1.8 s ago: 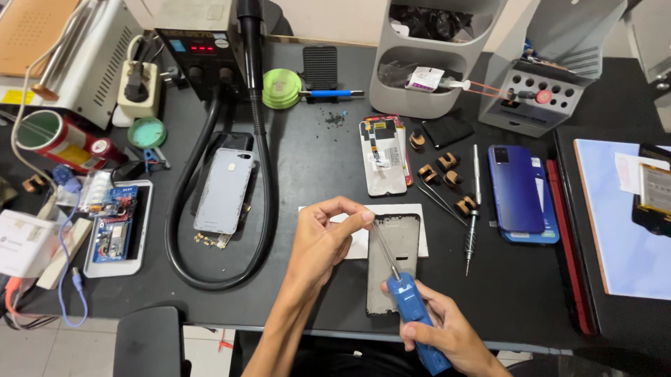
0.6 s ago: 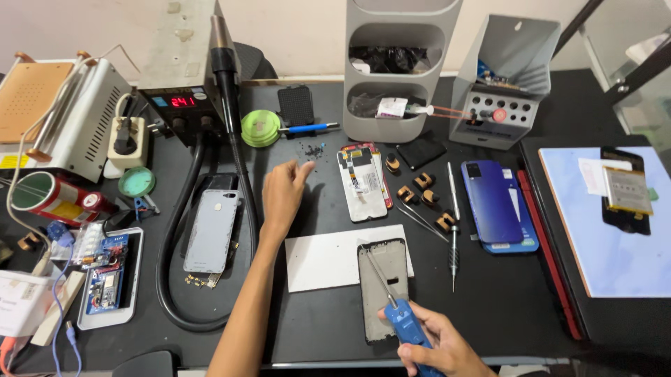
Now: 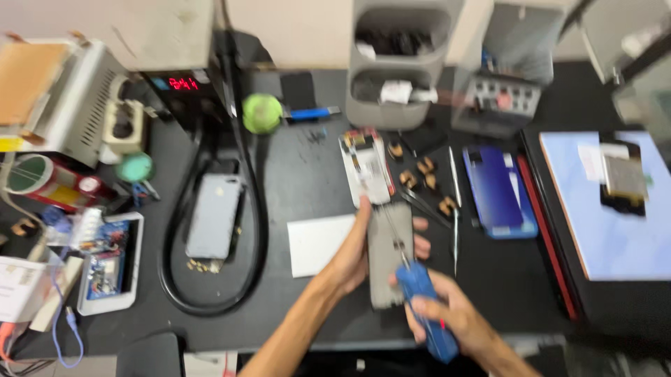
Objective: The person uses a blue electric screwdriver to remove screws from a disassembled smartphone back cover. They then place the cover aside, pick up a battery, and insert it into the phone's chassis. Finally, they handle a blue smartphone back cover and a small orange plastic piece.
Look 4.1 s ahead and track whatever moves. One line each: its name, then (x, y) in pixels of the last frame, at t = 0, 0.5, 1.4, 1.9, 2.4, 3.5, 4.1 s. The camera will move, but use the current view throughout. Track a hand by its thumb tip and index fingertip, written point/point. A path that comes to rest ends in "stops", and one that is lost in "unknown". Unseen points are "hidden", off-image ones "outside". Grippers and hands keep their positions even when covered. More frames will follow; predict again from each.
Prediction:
gray phone chassis with black rim: (391, 254) (335, 201) (309, 200) (319, 208) (321, 209) (340, 300) (305, 243)
blue electric screwdriver: (425, 306) (417, 300) (384, 300) (379, 299) (385, 307) (406, 298) (406, 287)
left hand: (359, 197)/(418, 226) (278, 157)/(353, 164) (250, 167)/(314, 164) (264, 172)/(325, 173) (265, 176)/(319, 170) (361, 260)/(375, 287) (286, 209)/(330, 217)
right hand: (414, 303)/(391, 283) (404, 301)/(393, 274) (369, 310)/(378, 275) (363, 310)/(371, 276) (372, 305)/(362, 284) (404, 305)/(377, 282) (393, 289)/(385, 261)

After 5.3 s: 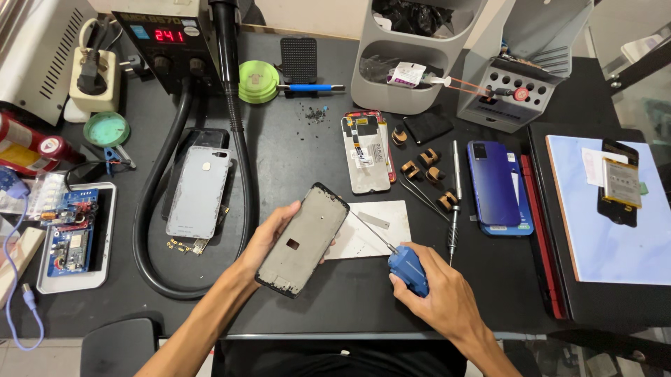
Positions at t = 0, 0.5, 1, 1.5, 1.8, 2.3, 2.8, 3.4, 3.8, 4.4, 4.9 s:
gray phone chassis with black rim: (302, 240) (305, 240) (307, 238) (309, 239) (310, 240) (307, 233) (306, 232) (304, 231) (303, 231) (303, 229) (301, 225)
blue electric screwdriver: (408, 269) (411, 270) (409, 272) (411, 271) (411, 273) (398, 282) (396, 286) (395, 286) (392, 287) (391, 290) (391, 292)
left hand: (295, 203)/(330, 219) (300, 209)/(332, 222) (303, 208)/(332, 225) (309, 210)/(332, 230) (306, 208)/(334, 226) (301, 202)/(329, 220) (301, 201)/(331, 214) (295, 199)/(328, 207) (293, 198)/(328, 207) (293, 199)/(327, 206) (286, 193)/(326, 202)
right hand: (394, 278)/(404, 247) (397, 282)/(407, 248) (395, 285)/(405, 250) (397, 283)/(406, 249) (397, 285)/(407, 250) (388, 298)/(393, 257) (386, 302)/(388, 260) (384, 302)/(388, 262) (383, 303)/(383, 260) (383, 306)/(384, 264) (382, 308)/(382, 267)

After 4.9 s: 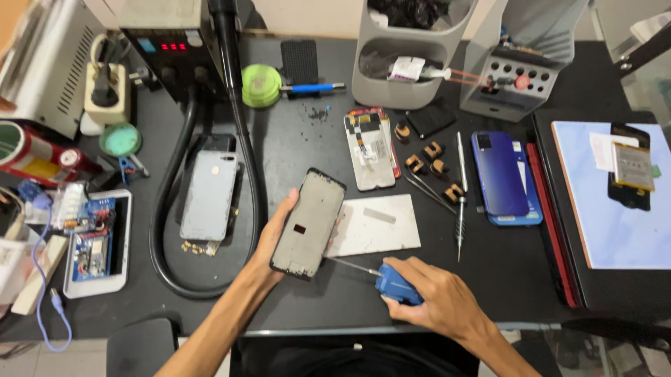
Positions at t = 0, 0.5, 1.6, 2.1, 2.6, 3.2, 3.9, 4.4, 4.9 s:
gray phone chassis with black rim: (308, 223) (305, 221) (328, 228) (330, 232) stops
blue electric screwdriver: (398, 285) (404, 273) (430, 272) (420, 289) (413, 305) (412, 310) (446, 302) (447, 305) (444, 312)
left hand: (292, 192)/(331, 200) (289, 190)/(327, 197) (319, 216)/(303, 185) (344, 240)/(329, 203) (352, 239)/(355, 238) (341, 230)/(342, 230) (271, 135)/(272, 142) (312, 128)/(307, 126) (342, 239)/(299, 192)
right hand: (390, 300)/(389, 260) (394, 289)/(396, 251) (411, 277)/(411, 251) (405, 287)/(392, 269) (401, 302)/(379, 287) (395, 321)/(375, 291) (438, 293)/(412, 287) (443, 304)/(416, 294) (436, 307)/(411, 299)

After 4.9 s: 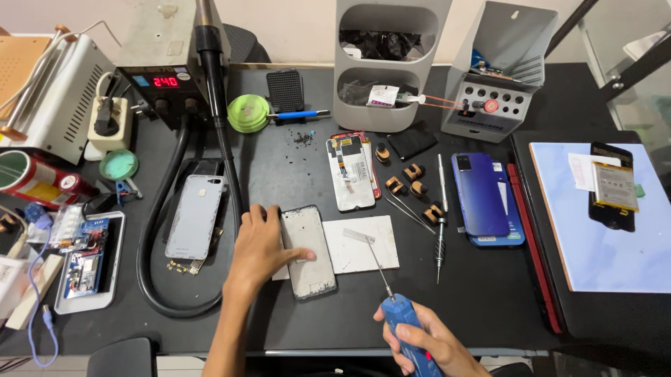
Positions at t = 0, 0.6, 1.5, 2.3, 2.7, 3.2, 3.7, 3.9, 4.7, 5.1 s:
gray phone chassis with black rim: (308, 252) (314, 238) (273, 195) (299, 224) (297, 223) (288, 208) (287, 208) (279, 202) stops
blue electric screwdriver: (409, 334) (412, 333) (392, 298) (382, 290) (376, 298) (366, 309) (372, 299) stops
left hand: (314, 259)/(274, 213) (319, 241)/(294, 192) (248, 172)/(290, 180) (283, 202)/(310, 194) (282, 203)/(307, 193) (260, 191)/(293, 183) (257, 191)/(289, 180) (247, 186)/(288, 183) (242, 187)/(290, 185) (239, 189)/(288, 186)
right hand: (399, 329)/(379, 320) (399, 322)/(380, 313) (371, 295)/(357, 277) (362, 303)/(369, 263) (357, 314)/(364, 275) (349, 325)/(351, 284) (350, 313)/(358, 275) stops

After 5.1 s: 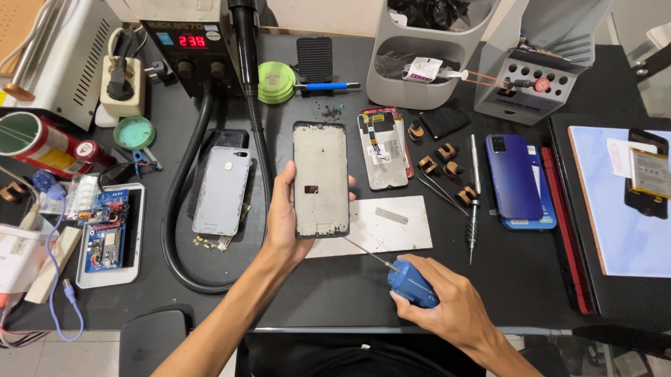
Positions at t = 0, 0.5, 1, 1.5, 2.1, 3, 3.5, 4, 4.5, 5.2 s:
gray phone chassis with black rim: (321, 180) (323, 182) (340, 191) (333, 187) (318, 175) (314, 193) (308, 196) (309, 196) (316, 197) (326, 198)
blue electric screwdriver: (413, 283) (424, 272) (450, 257) (447, 264) (448, 265) (448, 265) (448, 265) (448, 265) (451, 263) (440, 286)
left hand: (289, 163)/(338, 161) (290, 164)/(337, 161) (347, 189)/(349, 169) (339, 189)/(340, 167) (328, 185)/(323, 165) (318, 195)/(317, 179) (309, 197)/(312, 171) (311, 196)/(314, 171) (320, 197)/(323, 177) (295, 171)/(344, 179)
right hand: (396, 298)/(401, 257) (403, 281)/(410, 253) (433, 241)/(465, 229) (417, 240)/(446, 209) (364, 197)/(368, 199) (358, 179)/(367, 181) (326, 136)/(330, 126) (397, 206)/(415, 193) (431, 260)/(461, 217) (448, 256)/(412, 256)

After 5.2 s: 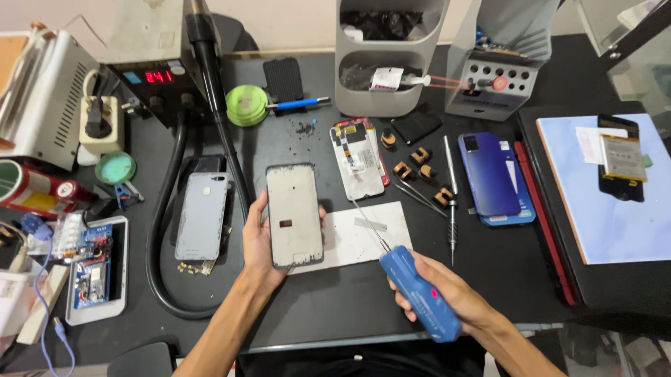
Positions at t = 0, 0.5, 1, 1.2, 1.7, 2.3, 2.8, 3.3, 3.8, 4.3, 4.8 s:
blue electric screwdriver: (418, 291) (404, 285) (405, 283) (403, 283) (406, 282) (403, 287) (403, 287) (404, 285) (416, 293) (390, 328) (422, 301)
right hand: (418, 261)/(387, 264) (392, 302)/(392, 260) (393, 299)/(390, 265) (391, 300)/(388, 265) (393, 295)/(391, 263) (391, 303)/(387, 267) (390, 305)/(387, 270) (391, 302)/(389, 268) (404, 274)/(394, 241) (373, 330)/(364, 271) (409, 286)/(405, 254)

